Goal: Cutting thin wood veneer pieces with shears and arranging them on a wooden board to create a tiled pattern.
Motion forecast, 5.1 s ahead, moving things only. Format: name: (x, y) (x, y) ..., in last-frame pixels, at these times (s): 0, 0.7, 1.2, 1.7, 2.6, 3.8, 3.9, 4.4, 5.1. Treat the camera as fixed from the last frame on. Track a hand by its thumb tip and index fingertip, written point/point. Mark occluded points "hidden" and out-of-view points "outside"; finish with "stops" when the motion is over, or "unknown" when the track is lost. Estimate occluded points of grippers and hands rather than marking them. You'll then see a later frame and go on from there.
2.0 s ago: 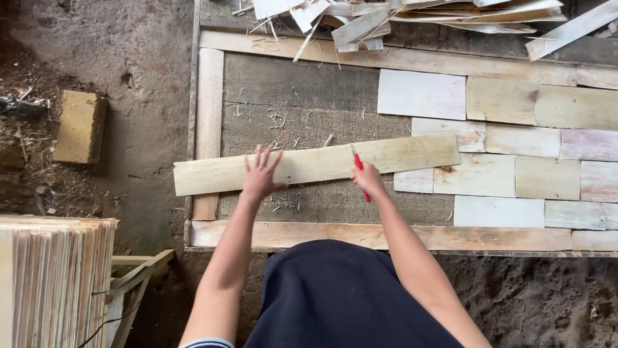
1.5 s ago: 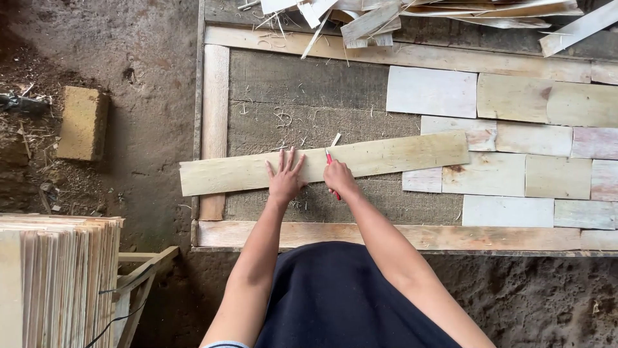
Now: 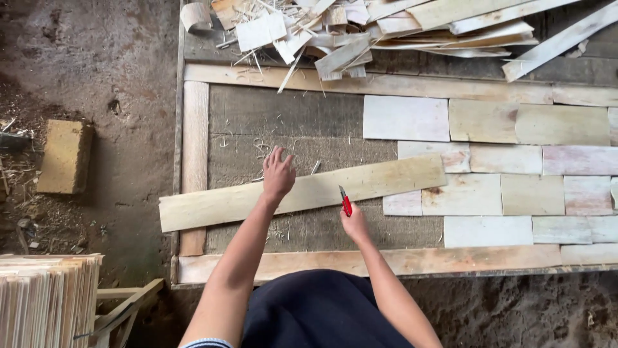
red utility knife: (346, 202) (350, 179) (363, 172) (358, 181) (332, 162) (328, 149) (329, 151) (368, 88) (324, 195)
small grey-brown wood slat: (342, 57) (342, 57) (334, 96) (293, 183) stops
left hand: (294, 171)/(293, 159) (326, 75)/(321, 65) (330, 127)/(325, 122) (300, 211)/(292, 206) (298, 220)/(291, 179) (296, 218)/(290, 180) (296, 218)/(290, 180) (297, 217)/(291, 180) (313, 221)/(299, 183)
right hand: (342, 213)/(342, 212) (348, 187)/(356, 173) (355, 180)/(356, 187) (352, 195)/(358, 179) (328, 171)/(331, 174) (323, 163)/(325, 163) (323, 156)/(324, 159) (357, 77)/(362, 81) (315, 200)/(316, 197)

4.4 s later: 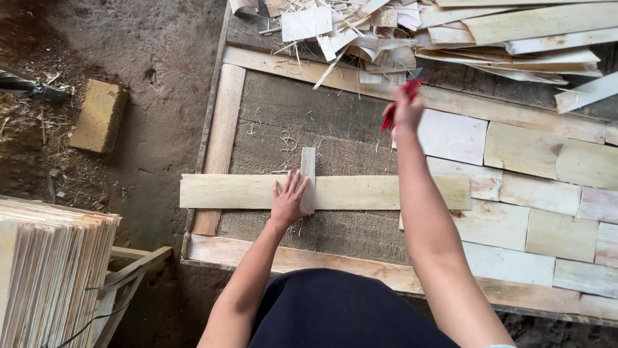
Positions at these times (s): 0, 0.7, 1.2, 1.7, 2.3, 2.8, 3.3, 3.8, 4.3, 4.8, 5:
red utility knife: (404, 99) (339, 199) (335, 210) (341, 209) (338, 209) (333, 211) (333, 214) (337, 214) stops
small grey-brown wood slat: (307, 180) (307, 180) (315, 188) (318, 185) (319, 193) (316, 197) stops
left hand: (308, 217)/(308, 179) (323, 224)/(316, 183) (319, 228)/(317, 187) (308, 202)/(318, 195) (318, 181)/(313, 173) (318, 208)/(322, 184) stops
right hand: (395, 86)/(398, 91) (328, 203)/(330, 200) (322, 215)/(328, 213) (326, 210)/(331, 207) (324, 209)/(329, 209) (319, 213)/(324, 212) (319, 219)/(326, 216) stops

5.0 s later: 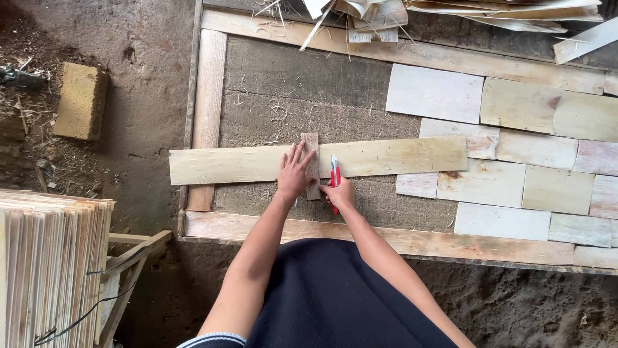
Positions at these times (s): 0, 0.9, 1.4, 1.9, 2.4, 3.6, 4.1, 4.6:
red utility knife: (335, 181) (329, 163) (323, 158) (321, 166) (324, 194) (322, 157) (322, 159) (325, 191)
right hand: (320, 187)/(328, 185) (326, 170)/(326, 174) (322, 166)/(323, 173) (318, 177)/(321, 181) (325, 204)/(327, 207) (320, 170)/(322, 176) (321, 172)/(323, 175) (323, 208)/(324, 210)

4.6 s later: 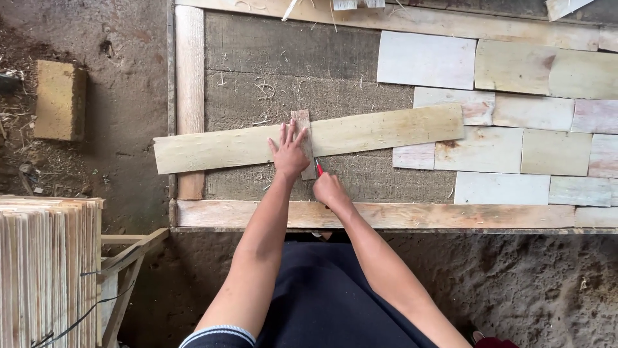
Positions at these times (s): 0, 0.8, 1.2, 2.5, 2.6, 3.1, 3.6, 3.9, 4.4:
red utility knife: (320, 170) (319, 133) (315, 133) (326, 141) (324, 136) (317, 132) (317, 146) (319, 165) (330, 172)
right hand: (318, 187)/(320, 190) (320, 137)/(322, 143) (316, 141)/(318, 144) (324, 146)/(325, 154) (323, 140)/(325, 148) (316, 142)/(317, 149) (317, 158)/(320, 161) (319, 180)/(321, 182) (318, 180)/(330, 183)

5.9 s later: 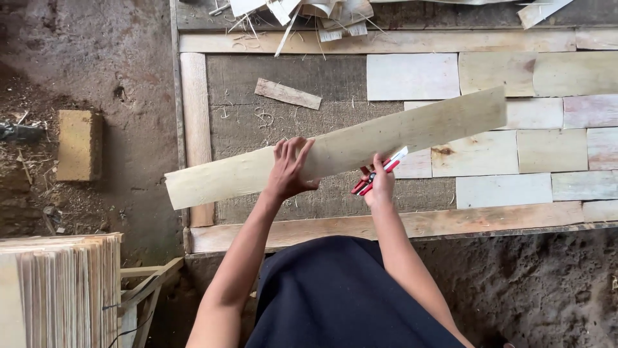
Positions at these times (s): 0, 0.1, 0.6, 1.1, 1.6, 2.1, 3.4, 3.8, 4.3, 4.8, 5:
red utility knife: (380, 172) (385, 167) (385, 166) (394, 162) (386, 155) (377, 168) (326, 151) (326, 151) (324, 153) (333, 170) (334, 174)
long pale yellow veneer strip: (338, 152) (341, 149) (367, 172) (361, 179) (341, 168) (338, 148) (321, 155) stops
left hand: (315, 182)/(313, 139) (318, 179)/(314, 136) (356, 196)/(355, 160) (331, 182)/(352, 192) (313, 176)/(325, 175) (292, 175)/(319, 159) (304, 179)/(308, 155) stops
right hand: (377, 155)/(378, 160) (382, 152)/(385, 154) (378, 154)/(365, 157) (409, 135)/(383, 132) (369, 146)/(382, 129) (363, 159)/(373, 153) (323, 155)/(325, 159) (324, 157)/(326, 160) (325, 164)/(328, 164) (330, 172)/(333, 175) (330, 177)/(334, 181)

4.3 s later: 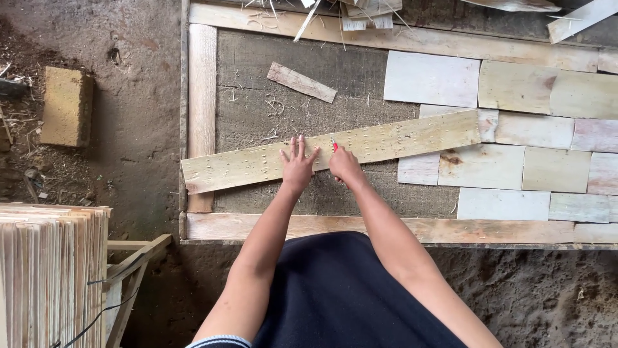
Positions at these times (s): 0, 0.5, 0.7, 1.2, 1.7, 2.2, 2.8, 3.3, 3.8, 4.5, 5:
red utility knife: (335, 150) (342, 168) (342, 173) (341, 180) (355, 193) (376, 182) (417, 168) (413, 111) (382, 182) (417, 211) (463, 219)
long pale yellow veneer strip: (331, 151) (331, 151) (331, 151) (331, 151) (331, 151) (336, 158) (493, 132) (463, 27) (389, 28) stops
shorter pale yellow veneer piece: hidden hidden hidden hidden hidden hidden (267, 186) (278, 175) (285, 180) (342, 185) (386, 197)
left hand: (310, 174)/(318, 150) (311, 175)/(318, 150) (311, 175)/(319, 151) (309, 175)/(318, 150) (309, 172)/(315, 138) (318, 189)/(314, 145) (324, 189)/(320, 138) (332, 193)/(334, 146) (337, 201)/(340, 154) (335, 173)/(339, 163) (310, 188)/(313, 175)
right hand: (336, 162)/(337, 161) (339, 171)/(340, 173) (339, 176)/(341, 180) (342, 183)/(343, 187) (351, 186)/(350, 188) (371, 164)/(373, 171) (417, 150)/(417, 158) (406, 91)/(407, 101) (361, 172)/(367, 176) (407, 205)/(410, 196) (453, 211)/(447, 208)

